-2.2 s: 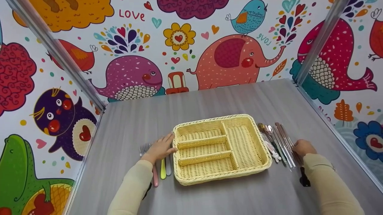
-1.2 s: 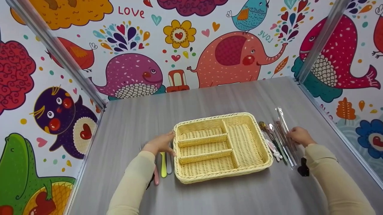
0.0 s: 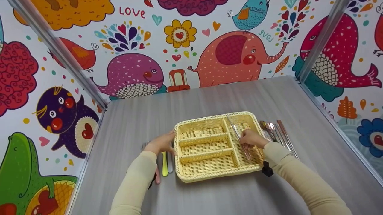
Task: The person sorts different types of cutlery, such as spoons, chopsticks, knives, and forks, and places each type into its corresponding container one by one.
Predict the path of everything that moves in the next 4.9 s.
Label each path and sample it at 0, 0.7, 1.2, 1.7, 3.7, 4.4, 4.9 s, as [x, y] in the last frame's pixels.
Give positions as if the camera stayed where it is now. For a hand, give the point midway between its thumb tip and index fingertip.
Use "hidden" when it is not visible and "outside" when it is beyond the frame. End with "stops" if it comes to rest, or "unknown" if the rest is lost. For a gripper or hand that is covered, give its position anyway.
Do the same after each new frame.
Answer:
metal chopsticks in clear wrapper: [239, 139] [236, 146] [237, 148] stops
pink-topped metal chopsticks: [287, 139] [287, 139] [287, 139] [287, 139] [284, 129] [248, 119] [240, 137]
right hand: [241, 145] [236, 152] unknown

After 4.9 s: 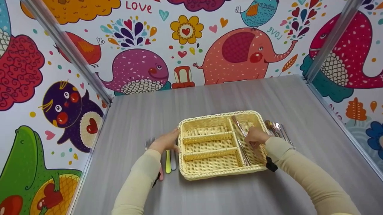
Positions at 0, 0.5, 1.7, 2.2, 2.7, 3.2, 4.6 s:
silver metal chopsticks: [288, 138] [288, 138] [288, 138] [290, 142] [290, 143] [291, 143] [253, 138]
right hand: [250, 144] [249, 147] [285, 125] [290, 146] [288, 147] [289, 147] [251, 138]

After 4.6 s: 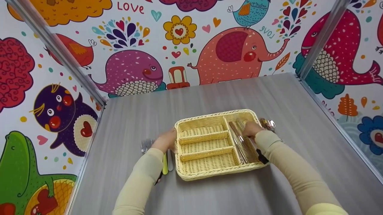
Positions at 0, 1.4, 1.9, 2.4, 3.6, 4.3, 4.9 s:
silver spoon with green handle: [274, 127] [274, 127] [274, 127] [279, 138] [281, 131] [224, 127] [207, 159]

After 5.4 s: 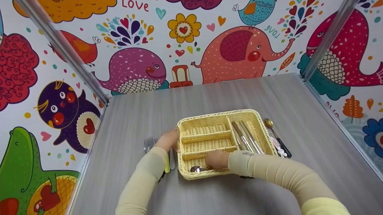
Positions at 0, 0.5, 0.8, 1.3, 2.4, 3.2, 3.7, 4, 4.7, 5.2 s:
gold spoon with black handle: [278, 139] [278, 139] [278, 139] [278, 139] [281, 137] [244, 115] [216, 137] [213, 153] [213, 165] [212, 167]

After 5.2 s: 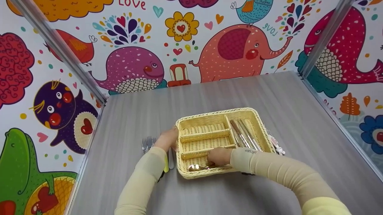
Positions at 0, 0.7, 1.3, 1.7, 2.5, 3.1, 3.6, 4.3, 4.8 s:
plastic-wrapped spoon with bunny handle: [274, 140] [274, 140] [274, 140] [273, 140] [273, 125] [230, 114] [210, 144] [208, 161] [208, 161]
right hand: [214, 165] [219, 148] [273, 130] [275, 144] [277, 135] [240, 125] [223, 148] [219, 162] [217, 163]

